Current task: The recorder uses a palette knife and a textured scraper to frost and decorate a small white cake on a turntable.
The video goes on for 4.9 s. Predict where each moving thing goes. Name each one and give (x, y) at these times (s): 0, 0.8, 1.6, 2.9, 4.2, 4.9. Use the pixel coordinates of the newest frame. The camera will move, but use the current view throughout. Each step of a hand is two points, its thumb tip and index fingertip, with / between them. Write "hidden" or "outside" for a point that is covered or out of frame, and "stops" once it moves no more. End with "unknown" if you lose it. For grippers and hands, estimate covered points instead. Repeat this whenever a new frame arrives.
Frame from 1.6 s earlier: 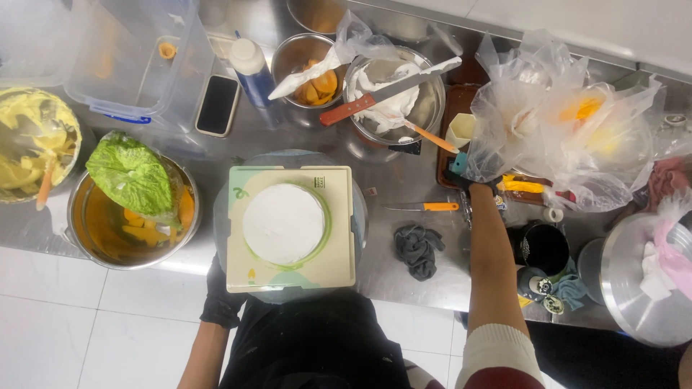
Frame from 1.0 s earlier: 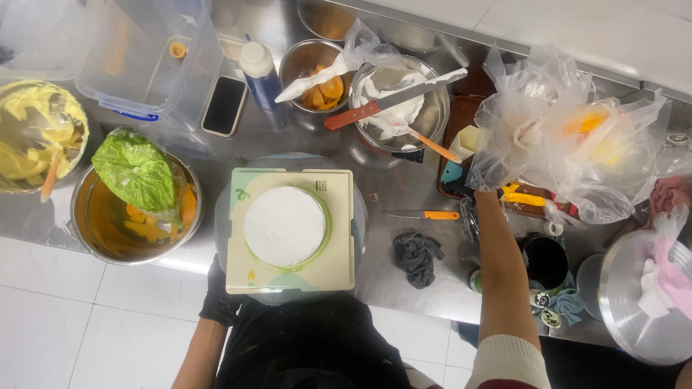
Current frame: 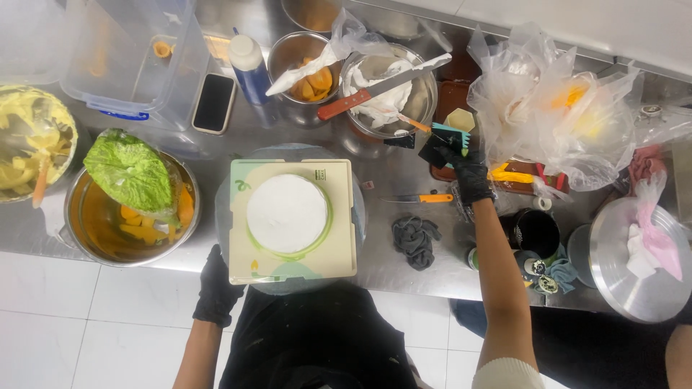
teal serrated scraper: (452, 137) (418, 236) (383, 304) (409, 269) (378, 313) (111, 299)
black flat scraper: (439, 149) (401, 253) (388, 301) (390, 282) (383, 315) hidden
dark gray cloth: (415, 240) (415, 240) (415, 240) (435, 278) (443, 314) (76, 294)
left hand: (238, 254)/(236, 243) (393, 279)/(396, 270) (374, 312)/(372, 305) (379, 291)/(383, 280) (168, 336)/(180, 282) (140, 309)/(157, 297)
right hand: (443, 151)/(456, 135) (428, 253)/(425, 238) (392, 286)/(380, 271) (449, 269)/(426, 253) (361, 337)/(363, 329) (132, 309)/(101, 288)

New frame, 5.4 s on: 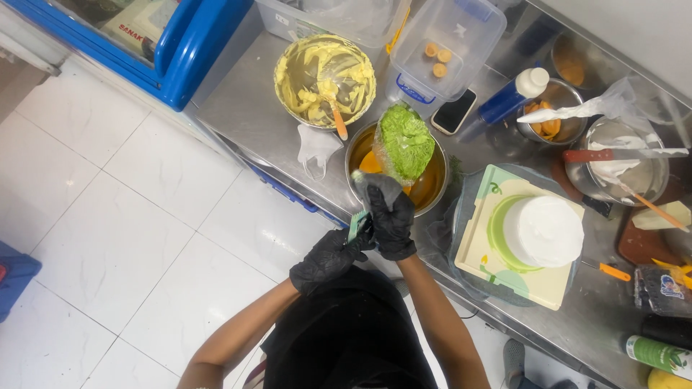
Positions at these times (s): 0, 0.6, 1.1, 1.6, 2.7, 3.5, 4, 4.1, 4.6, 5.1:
teal serrated scraper: (358, 225) (307, 201) (335, 253) (364, 216) (373, 195) (387, 212) (372, 229) (375, 228) (365, 223) (377, 234)
black flat scraper: hidden (314, 201) (337, 211) (362, 221) (367, 208) (321, 196) hidden hidden hidden hidden
dark gray cloth: (381, 192) (398, 192) (348, 217) (387, 209) (393, 204) (412, 211) (383, 171) (379, 183) (409, 196) (386, 191)
left hand: (360, 242)/(373, 235) (301, 207)/(312, 200) (328, 252)/(333, 230) (364, 236)/(350, 196) (368, 238)/(350, 194) (325, 210)/(322, 172) (374, 227)/(374, 225) (377, 232)/(377, 225) (357, 228)/(363, 228) (370, 237)/(372, 241)
right hand: (365, 194)/(368, 183) (433, 172)/(430, 160) (340, 237)/(339, 205) (378, 193)/(375, 186) (393, 192)/(396, 179) (423, 186)/(420, 177) (374, 207)/(386, 179) (376, 198)/(381, 177) (439, 179)/(409, 172) (389, 190)/(384, 189)

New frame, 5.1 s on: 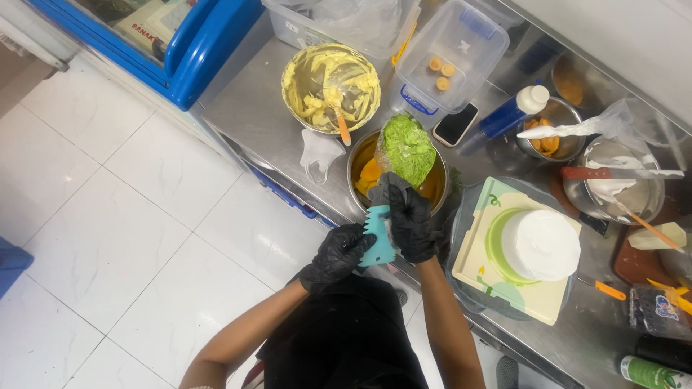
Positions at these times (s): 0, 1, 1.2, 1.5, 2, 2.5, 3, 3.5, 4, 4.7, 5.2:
teal serrated scraper: (377, 237) (352, 201) (363, 200) (371, 214) (354, 197) (371, 238) (356, 246) (367, 257) (357, 251) (332, 201) (307, 214)
black flat scraper: hidden (338, 234) (344, 230) (353, 223) (367, 213) (381, 202) (378, 218) (370, 218) (361, 216) (346, 170) (344, 172)
dark gray cloth: (389, 194) (416, 213) (395, 200) (390, 221) (377, 227) (401, 202) (404, 204) (386, 212) (411, 219) (464, 345) (555, 323)
left hand: (371, 239)/(372, 243) (339, 206)/(348, 206) (356, 212)/(362, 210) (362, 227)/(364, 225) (337, 200)/(352, 196) (355, 231)/(365, 221) (357, 228)/(361, 216) (368, 230)/(369, 223) (349, 221)/(351, 214) (334, 178)/(330, 188) (307, 199)/(308, 201)
right hand: (391, 194)/(386, 193) (441, 203)/(430, 205) (390, 201)/(399, 184) (401, 208)/(388, 207) (408, 221)/(395, 207) (394, 216)/(387, 194) (391, 210)/(392, 193) (372, 230)/(371, 214) (414, 217)/(406, 230) (467, 335)/(446, 324) (525, 340)/(532, 335)

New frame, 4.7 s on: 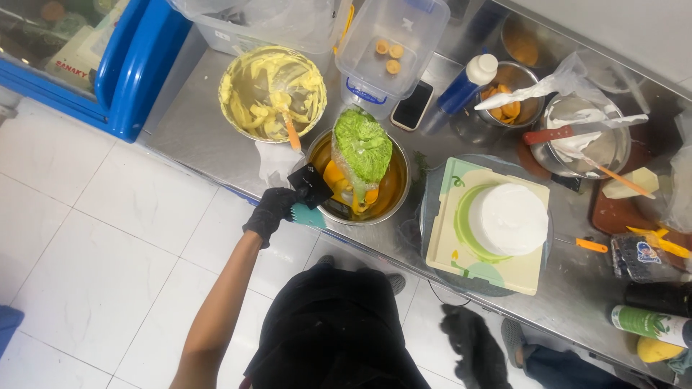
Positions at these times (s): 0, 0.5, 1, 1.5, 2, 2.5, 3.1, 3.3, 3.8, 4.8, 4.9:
teal serrated scraper: (307, 215) (284, 235) (380, 240) (477, 317) (530, 255) (512, 258) (514, 259) (514, 258) (507, 260) stops
dark gray cloth: (465, 330) (552, 284) stops
white cake on square board: (506, 220) (506, 220) (506, 220) (506, 220) (506, 220) (502, 228) (520, 222) (515, 220) (505, 220) (508, 221) (500, 222)
left hand: (303, 192)/(302, 202) (280, 221)/(282, 221) (375, 263)/(332, 200) (445, 323)/(447, 315) (383, 230)/(406, 230) (377, 221)/(404, 225) (417, 232)/(421, 230) (385, 214)/(410, 223) (387, 215)/(413, 221) (415, 255)/(413, 239) (404, 243)/(409, 234)
right hand: (469, 315)/(447, 308) (528, 303)/(534, 297) (378, 313)/(384, 278) (472, 330)/(467, 317) (520, 272)/(527, 269) (500, 270)/(504, 273) (500, 270)/(502, 277) (497, 270)/(500, 275) (494, 270)/(497, 273) stops

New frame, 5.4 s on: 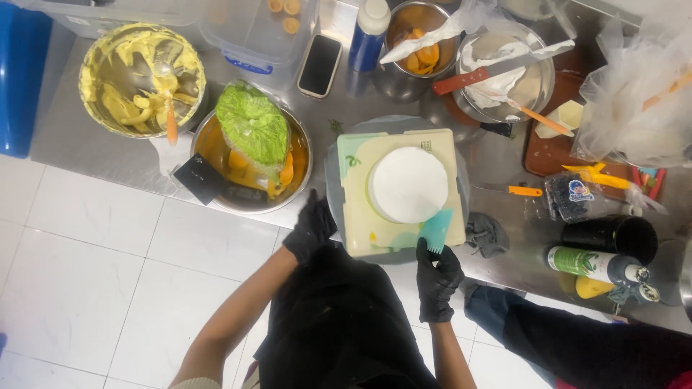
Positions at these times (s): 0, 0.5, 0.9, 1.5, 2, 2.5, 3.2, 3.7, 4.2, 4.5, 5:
teal serrated scraper: (436, 230) (447, 229) (441, 227) (448, 233) (444, 227) (474, 260) (286, 206) (296, 237) (347, 251) (449, 264) (414, 207)
left hand: (322, 198)/(348, 201) (337, 212)/(355, 208) (333, 205)/(354, 210) (365, 248)/(366, 222) (335, 205)/(357, 202) (360, 234)/(382, 242) (292, 207)/(298, 197) (289, 206)/(293, 201) (353, 240)/(364, 238) (360, 242)/(362, 234) (324, 207)/(343, 205)
right hand: (421, 243)/(426, 244) (429, 244)/(432, 245) (423, 242)/(426, 243) (430, 247)/(432, 248) (427, 240)/(430, 242) (463, 278)/(471, 272) (299, 211)/(302, 205) (309, 232)/(312, 225) (338, 248)/(337, 264) (453, 256)/(437, 248) (436, 208)/(436, 200)

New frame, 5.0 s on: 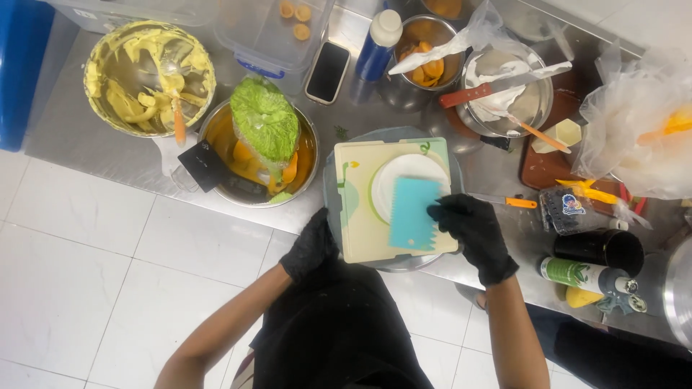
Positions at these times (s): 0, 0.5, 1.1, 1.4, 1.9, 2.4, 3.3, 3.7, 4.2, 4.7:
teal serrated scraper: (414, 213) (445, 195) (422, 200) (444, 194) (415, 199) (399, 198) (426, 188) (436, 196) (414, 227) (411, 230)
left hand: (324, 210)/(343, 208) (308, 211)/(336, 218) (314, 209)/(346, 214) (304, 210)/(336, 217) (309, 211)/(337, 213) (300, 204)/(332, 210) (299, 201)/(337, 210) (296, 204)/(331, 211) (305, 206)/(335, 211) (305, 206)/(336, 210)
right hand: (436, 214)/(436, 207) (456, 192)/(459, 190) (442, 194)/(442, 190) (451, 191)/(453, 187) (434, 190)/(435, 185) (415, 186)/(417, 182) (432, 185)/(435, 181) (446, 194)/(448, 189) (432, 224)/(433, 223) (427, 228)/(430, 231)

